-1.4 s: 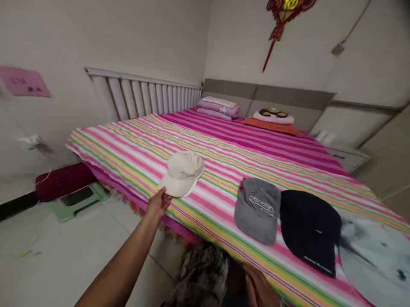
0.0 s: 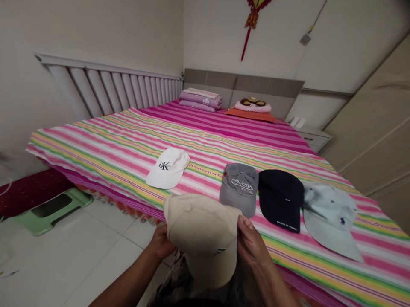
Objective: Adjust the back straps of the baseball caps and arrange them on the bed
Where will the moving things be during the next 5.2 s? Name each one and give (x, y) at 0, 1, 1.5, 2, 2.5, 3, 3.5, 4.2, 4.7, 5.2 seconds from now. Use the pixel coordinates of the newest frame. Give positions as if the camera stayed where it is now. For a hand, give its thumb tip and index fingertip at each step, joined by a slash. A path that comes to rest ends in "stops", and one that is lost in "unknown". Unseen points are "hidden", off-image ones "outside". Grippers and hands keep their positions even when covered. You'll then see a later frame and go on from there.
beige baseball cap: (205, 235) (228, 272) (232, 281) (231, 282) (233, 280) (231, 271) (232, 287) (229, 284) (228, 285) (228, 288)
left hand: (174, 225)/(178, 221) (197, 225)/(211, 220) (226, 227)/(234, 218) (233, 222)/(233, 209) (231, 217)/(232, 209) (235, 227)/(240, 213) (237, 235)/(241, 220) (239, 242)/(244, 226) (241, 243)/(249, 229) (244, 246)/(251, 230)
right hand: (238, 216)/(230, 211) (262, 260)/(260, 248) (287, 243)/(267, 245) (270, 216)/(253, 213) (271, 206)/(262, 216) (270, 234)/(279, 250) (256, 232)/(264, 249) (249, 236)/(251, 251) (249, 233)/(258, 251) (246, 233)/(254, 252)

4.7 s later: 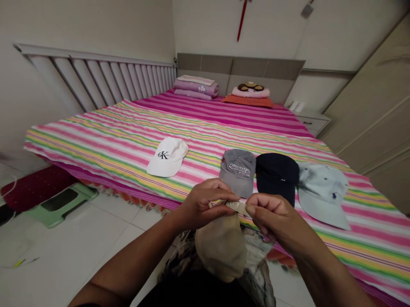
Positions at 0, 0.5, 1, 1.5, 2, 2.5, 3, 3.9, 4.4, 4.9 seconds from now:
left hand: (236, 214)/(242, 201) (238, 215)/(244, 201) (240, 214)/(245, 203) (242, 216)/(244, 204) (244, 218)/(247, 206) (245, 221)/(246, 210) (246, 222)/(247, 211) (238, 213)/(233, 210) (238, 213)/(230, 213) (238, 221)/(230, 221)
right hand: (243, 204)/(251, 220) (239, 204)/(247, 220) (236, 210)/(249, 220) (240, 205)/(246, 215) (242, 212)/(247, 217) (245, 211)/(251, 220) (245, 212)/(251, 221) (242, 225)/(246, 224) (248, 214)/(253, 230) (246, 223)/(251, 236)

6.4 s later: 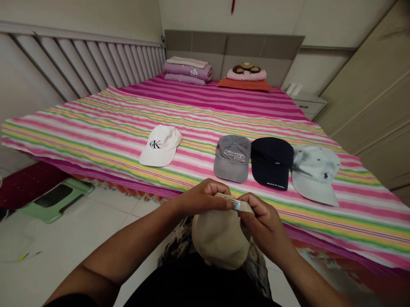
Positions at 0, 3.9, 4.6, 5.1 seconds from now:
beige baseball cap: (221, 236) (196, 177) (196, 145) (197, 145)
left hand: (235, 206)/(226, 208) (179, 187)/(183, 178) (185, 151)/(184, 148) unknown

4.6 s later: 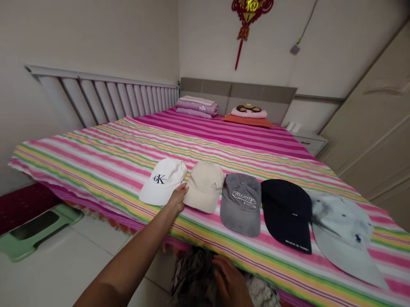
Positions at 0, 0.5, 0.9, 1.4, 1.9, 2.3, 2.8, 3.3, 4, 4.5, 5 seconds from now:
white CK baseball cap: (163, 180) (163, 180) (164, 181) (180, 187) (242, 279) (253, 302) outside outside outside outside outside
right hand: (219, 271)/(211, 263) (218, 271)/(210, 266) (215, 273)/(208, 271) (220, 268)/(215, 255) (285, 274)/(251, 239) outside/(269, 282) outside outside (302, 282)/(304, 299) (290, 294)/outside (286, 291)/(291, 306)

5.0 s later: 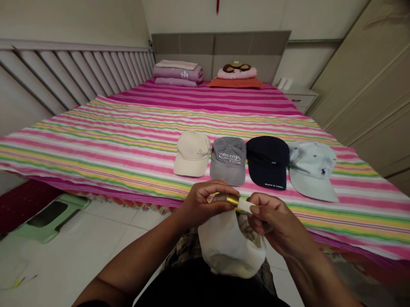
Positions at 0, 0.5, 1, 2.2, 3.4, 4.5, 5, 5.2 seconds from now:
white CK baseball cap: (229, 244) (229, 246) (229, 247) (229, 247) (257, 244) (274, 229) (278, 203) (281, 184)
left hand: (234, 209)/(238, 195) (234, 212)/(238, 199) (236, 215)/(240, 200) (230, 216)/(236, 202) (242, 183)/(238, 190) (221, 177)/(221, 181) (220, 179)/(216, 178) (216, 168)/(212, 167)
right hand: (248, 206)/(252, 215) (245, 208)/(247, 218) (245, 209)/(247, 220) (239, 207)/(243, 216) (284, 204)/(270, 209) (306, 243)/(300, 233) (305, 224)/(302, 216) (304, 207)/(296, 199)

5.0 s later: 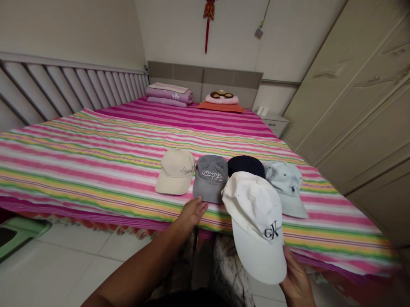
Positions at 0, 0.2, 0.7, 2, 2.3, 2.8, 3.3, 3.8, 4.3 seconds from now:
white CK baseball cap: (256, 222) (258, 202) (212, 177) stops
gray baseball cap with script lettering: (210, 177) (208, 171) (149, 153) (143, 168) (143, 168) (143, 168) (150, 168) stops
left hand: (202, 197)/(199, 196) (198, 186)/(194, 185) (136, 171)/(135, 168) (157, 190)/(156, 190) (167, 188)/(163, 189) (144, 187)/(145, 189) (150, 186)/(145, 189) (152, 189)/(153, 191) (170, 191)/(166, 191)
right hand: (280, 243)/(277, 234) (278, 225)/(271, 217) (223, 186)/(225, 184) (222, 202)/(223, 204) (222, 198)/(223, 199) (221, 202)/(222, 203) (221, 204)/(222, 204) (220, 202)/(222, 203) (219, 200)/(218, 202)

